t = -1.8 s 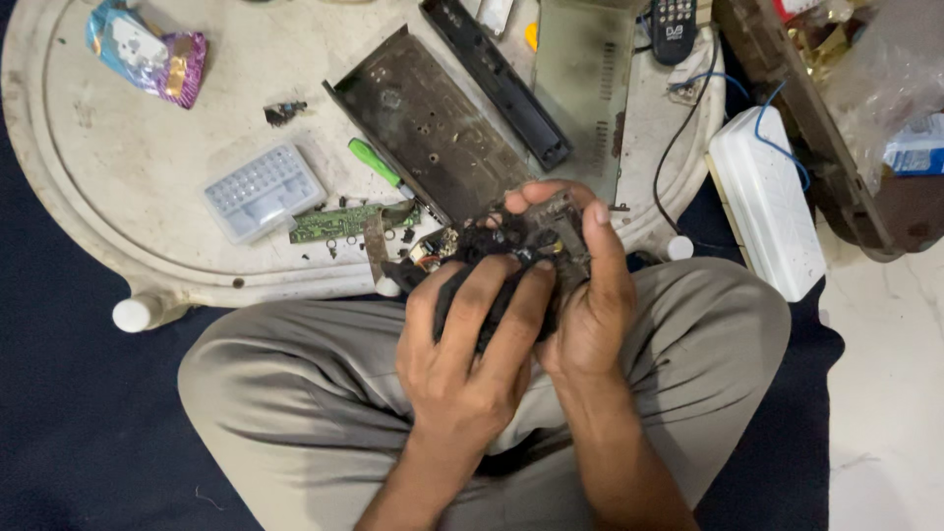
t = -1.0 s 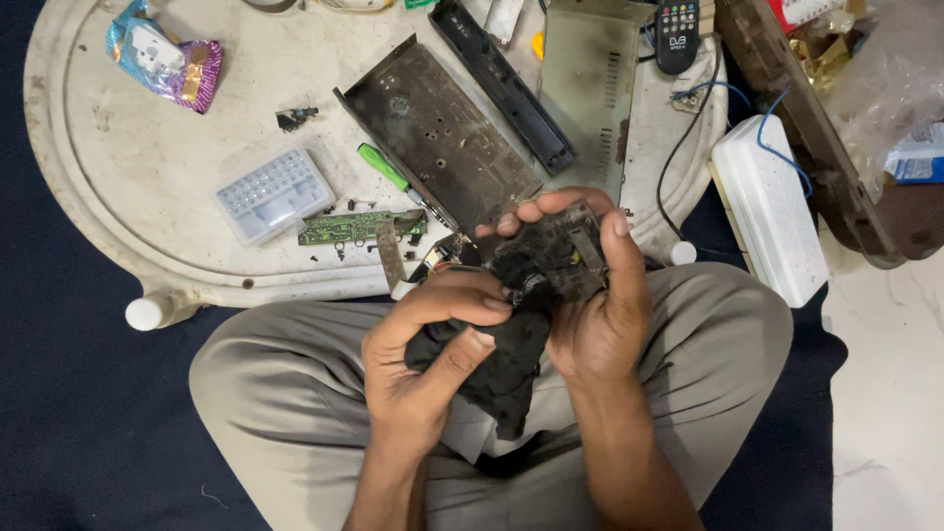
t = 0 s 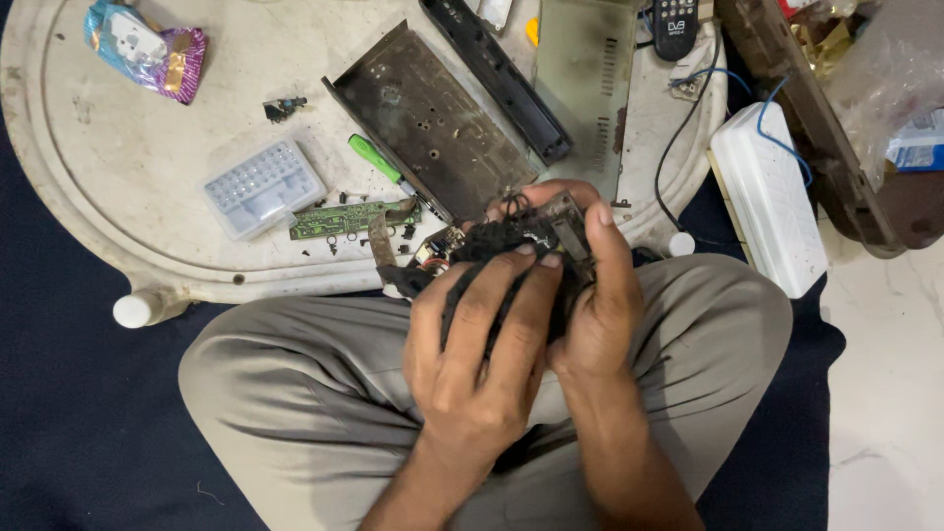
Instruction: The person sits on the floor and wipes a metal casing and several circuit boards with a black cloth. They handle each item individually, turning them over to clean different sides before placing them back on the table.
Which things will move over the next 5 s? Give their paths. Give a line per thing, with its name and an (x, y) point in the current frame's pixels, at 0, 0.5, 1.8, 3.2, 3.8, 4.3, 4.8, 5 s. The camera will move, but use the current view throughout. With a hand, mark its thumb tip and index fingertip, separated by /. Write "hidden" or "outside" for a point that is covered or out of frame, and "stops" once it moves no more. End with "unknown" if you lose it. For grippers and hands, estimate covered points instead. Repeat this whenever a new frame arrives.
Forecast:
black cloth: (494, 280) (497, 282) (508, 313) (425, 321) (523, 306) (501, 285) (383, 312) (385, 269)
dusty rectangular circuit board with green underside: (549, 239) (551, 240) (548, 245) (548, 251) (562, 235) (554, 239) (571, 220) (578, 220)
left hand: (546, 306)/(545, 262) (545, 321)/(545, 264) (533, 285)/(521, 259) (397, 290)/(391, 260) (536, 320)/(535, 272) (506, 277)/(497, 237) (327, 265)/(370, 237) (344, 294)/(368, 234)
right hand: (608, 211)/(541, 202) (604, 208)/(541, 198) (603, 232)/(540, 207) (631, 208)/(565, 207) (644, 201)/(574, 197) (634, 200)/(562, 195) (667, 181)/(606, 159) (675, 179)/(618, 158)

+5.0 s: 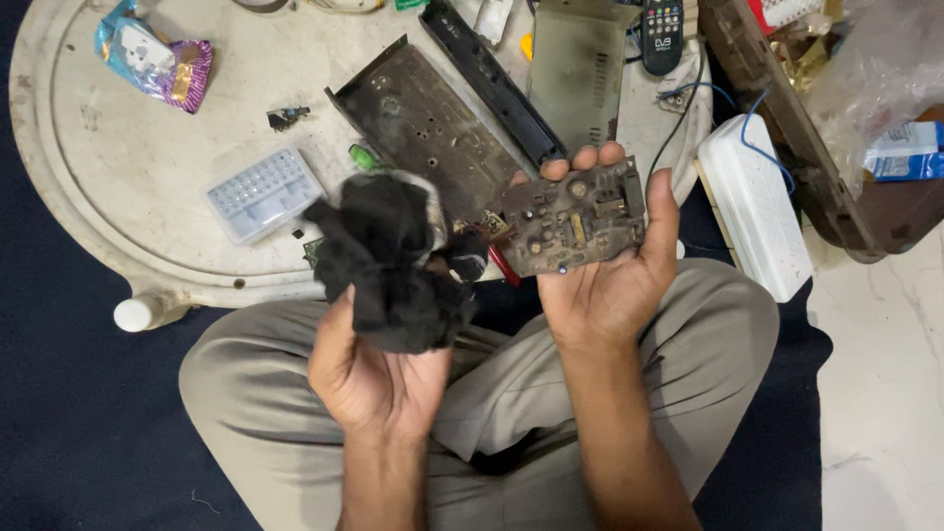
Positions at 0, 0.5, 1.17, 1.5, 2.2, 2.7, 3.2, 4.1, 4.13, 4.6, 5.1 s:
black cloth: (388, 265) (536, 270) (498, 327) (540, 272) (544, 266) (428, 281) (520, 289) (496, 268) (504, 268) (497, 269) (489, 254)
dusty rectangular circuit board with green underside: (575, 218) (587, 214) (583, 216) (586, 221) (581, 222) (592, 215) (584, 207) (550, 196) (546, 197) (531, 198) (521, 194)
left hand: (348, 289)/(372, 231) (548, 326)/(529, 254) (523, 337)/(489, 290) (554, 327)/(539, 258) (555, 326)/(533, 241) (392, 315)/(408, 258) (507, 298)/(488, 261) (513, 297)/(492, 247) (529, 301)/(513, 248) (533, 298)/(511, 259) (523, 287)/(514, 235)
right hand: (668, 179)/(614, 159) (680, 176)/(626, 167) (677, 178)/(626, 174) (666, 183)/(615, 190) (658, 191)/(611, 186) (675, 176)/(632, 166) (669, 173)/(622, 155) (635, 173)/(567, 152) (631, 173)/(563, 152) (616, 170)/(538, 152) (609, 167)/(534, 156)

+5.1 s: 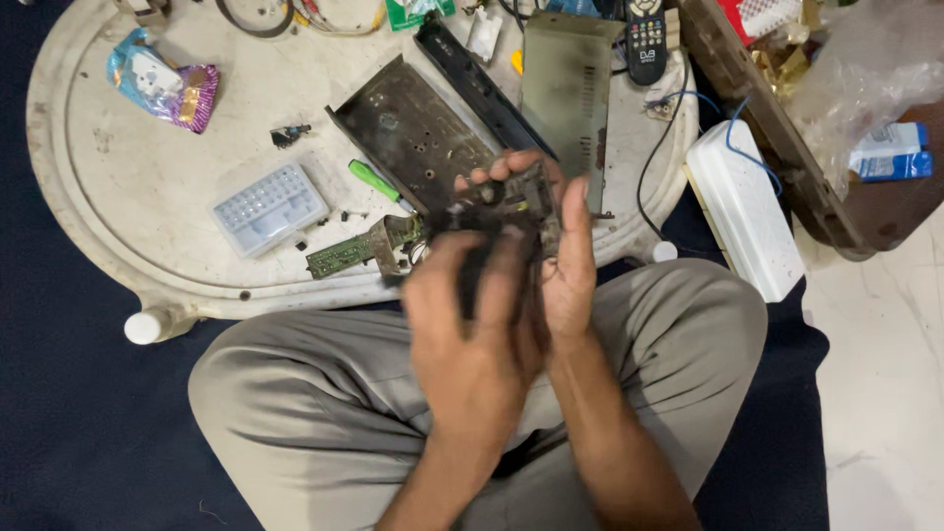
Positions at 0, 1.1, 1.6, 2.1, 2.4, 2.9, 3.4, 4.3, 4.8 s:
black cloth: (484, 265) (436, 283) (426, 277) (425, 291) (415, 291) (432, 276) (434, 282) (426, 296) (425, 300)
dusty rectangular circuit board with green underside: (513, 209) (505, 228) (472, 220) (485, 236) (479, 249) (492, 253) (499, 246) (495, 242) (504, 233)
left hand: (517, 297)/(507, 247) (484, 289)/(405, 251) (456, 282)/(409, 254) (444, 307)/(415, 283) (413, 301)/(391, 278) (457, 307)/(462, 252) (449, 334)/(461, 295) (418, 296)/(408, 275) (471, 330)/(388, 286)
right hand: (594, 183)/(524, 174) (597, 182)/(500, 169) (548, 233)/(478, 154) (479, 296)/(505, 163) (479, 306)/(497, 176) (484, 317)/(502, 181) (533, 294)/(502, 174) (557, 223)/(468, 183) (569, 202)/(486, 185)

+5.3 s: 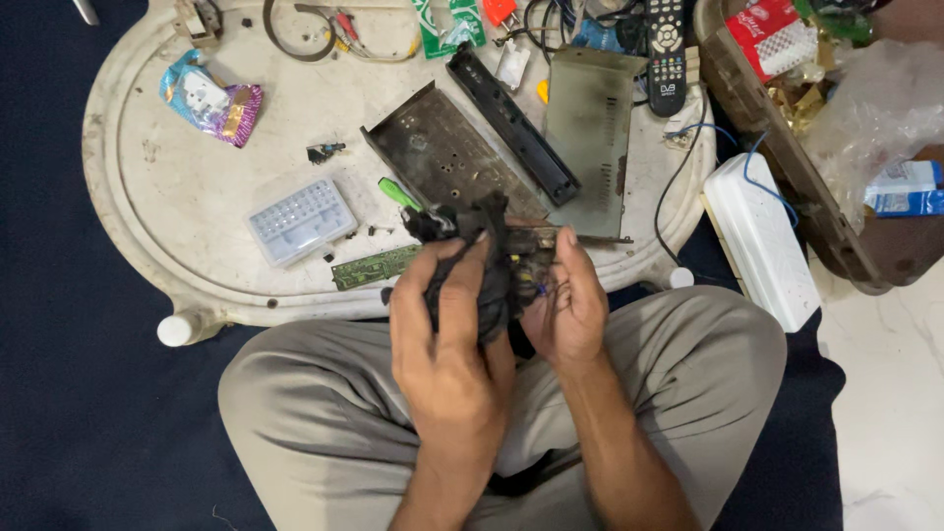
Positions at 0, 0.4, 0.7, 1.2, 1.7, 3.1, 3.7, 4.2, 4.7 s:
black cloth: (469, 273) (353, 313) (452, 275) (457, 274) (443, 302) (418, 301) (454, 293) (377, 282) (325, 315)
dusty rectangular circuit board with green underside: (524, 263) (513, 263) (521, 263) (517, 264) (540, 246) (525, 216) (506, 211) (480, 216) (493, 204)
left hand: (491, 303)/(476, 245) (346, 319)/(320, 300) (470, 301)/(445, 259) (468, 305)/(457, 244) (454, 309)/(430, 279) (404, 318)/(355, 274) (475, 289)/(449, 266) (385, 301)/(335, 277) (308, 305)/(289, 292)
right hand: (568, 234)/(512, 221) (573, 229)/(508, 217) (575, 223)/(514, 214) (569, 228)/(511, 219) (606, 213)/(542, 194) (579, 201)/(538, 153) (558, 192)/(549, 177) (528, 202)/(518, 198) (546, 192)/(537, 189)

